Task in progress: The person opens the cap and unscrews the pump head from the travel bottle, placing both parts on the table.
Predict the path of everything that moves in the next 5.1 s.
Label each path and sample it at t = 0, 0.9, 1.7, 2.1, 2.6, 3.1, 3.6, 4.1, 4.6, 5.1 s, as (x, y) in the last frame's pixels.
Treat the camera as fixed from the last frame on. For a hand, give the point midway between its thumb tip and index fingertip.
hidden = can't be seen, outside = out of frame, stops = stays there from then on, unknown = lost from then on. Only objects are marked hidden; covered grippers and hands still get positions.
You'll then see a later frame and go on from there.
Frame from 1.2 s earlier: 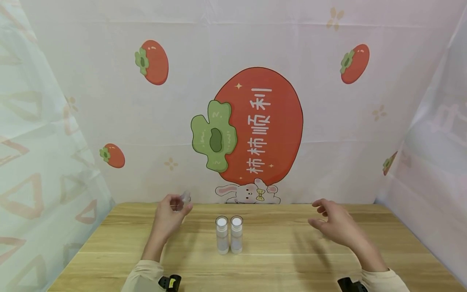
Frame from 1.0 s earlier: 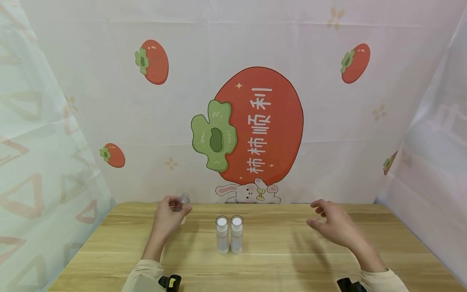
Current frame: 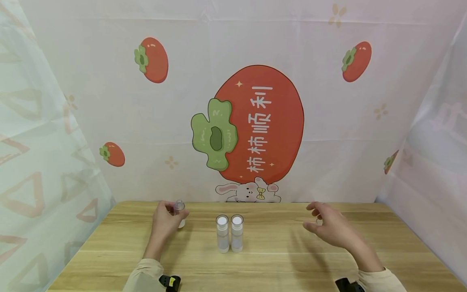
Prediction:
left hand: (177, 211) (176, 213) (175, 214) (173, 215) (173, 214) (172, 204) (185, 197) (202, 211) (210, 228) (219, 239)
right hand: (302, 219) (299, 222) (298, 224) (297, 224) (297, 225) (297, 226) (293, 227) (288, 227) (286, 229) (284, 231)

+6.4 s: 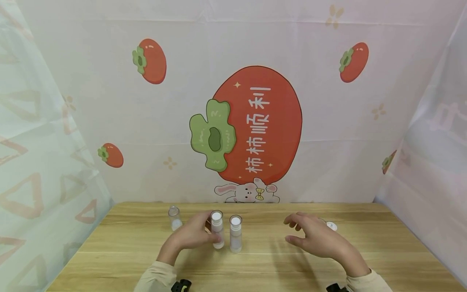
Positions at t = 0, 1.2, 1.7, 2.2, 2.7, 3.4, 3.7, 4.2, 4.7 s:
clear travel bottle body: (217, 236) (211, 206) (212, 203) (224, 210) (236, 219) (248, 230) stops
clear plastic cap: (217, 218) (214, 185) (227, 187) (248, 202) (262, 216) (271, 230) stops
white pump head: (217, 222) (214, 190) (224, 190) (244, 204) (257, 216) (268, 230) stops
left hand: (218, 234) (213, 202) (217, 201) (233, 211) (242, 221) (253, 233) (256, 235) (257, 237) (257, 239)
right hand: (281, 234) (280, 235) (278, 230) (272, 225) (266, 226) (260, 235) stops

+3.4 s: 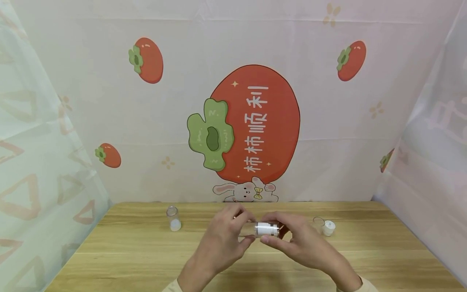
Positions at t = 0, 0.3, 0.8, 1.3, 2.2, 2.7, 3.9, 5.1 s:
clear travel bottle body: (246, 230) (246, 229) (248, 231) (248, 232) (249, 230) (248, 232) (249, 230) (237, 222)
clear plastic cap: (269, 230) (271, 228) (271, 229) (272, 230) (271, 228) (271, 230) (272, 227) (281, 218)
white pump head: (266, 230) (267, 228) (268, 229) (268, 230) (268, 228) (268, 230) (268, 227) (256, 217)
right hand: (258, 235) (259, 233) (258, 234) (259, 234) (258, 234) (258, 235) (260, 231) (272, 221)

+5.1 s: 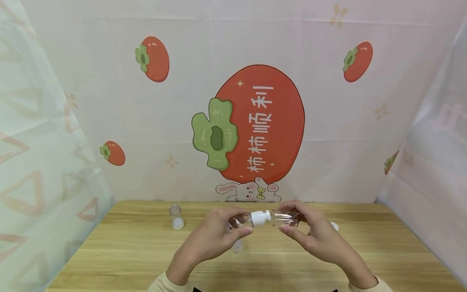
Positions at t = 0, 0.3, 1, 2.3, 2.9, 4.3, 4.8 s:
clear plastic cap: (285, 218) (295, 214) (313, 202) (328, 205) hidden (345, 230) (344, 230)
right hand: (276, 221) (285, 216) (302, 205) (319, 203) (341, 206) (342, 228) (342, 229)

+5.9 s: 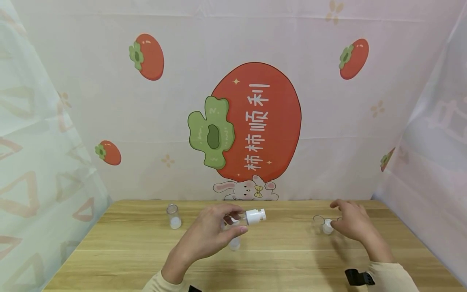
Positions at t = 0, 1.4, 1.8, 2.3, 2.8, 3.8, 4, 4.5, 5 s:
clear travel bottle body: (236, 220) (239, 221) (241, 224) (245, 228) (248, 233) (250, 233) stops
white pump head: (255, 216) (259, 218) (262, 221) (266, 226) (269, 231) (272, 231) stops
left hand: (243, 225) (246, 227) (248, 230) (251, 234) (254, 238) (257, 237) (258, 237) stops
right hand: (330, 215) (293, 208) (285, 210) (276, 217) (268, 226) (262, 234) stops

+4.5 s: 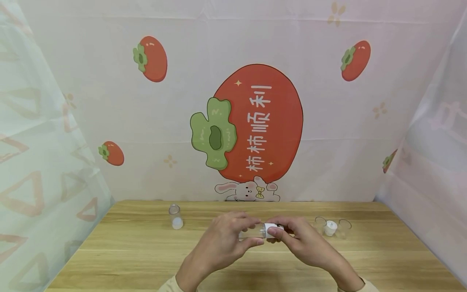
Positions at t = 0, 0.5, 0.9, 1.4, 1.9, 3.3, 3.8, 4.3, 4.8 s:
right hand: (263, 236) (263, 233) (263, 231) (263, 232) (261, 233) (265, 226) stops

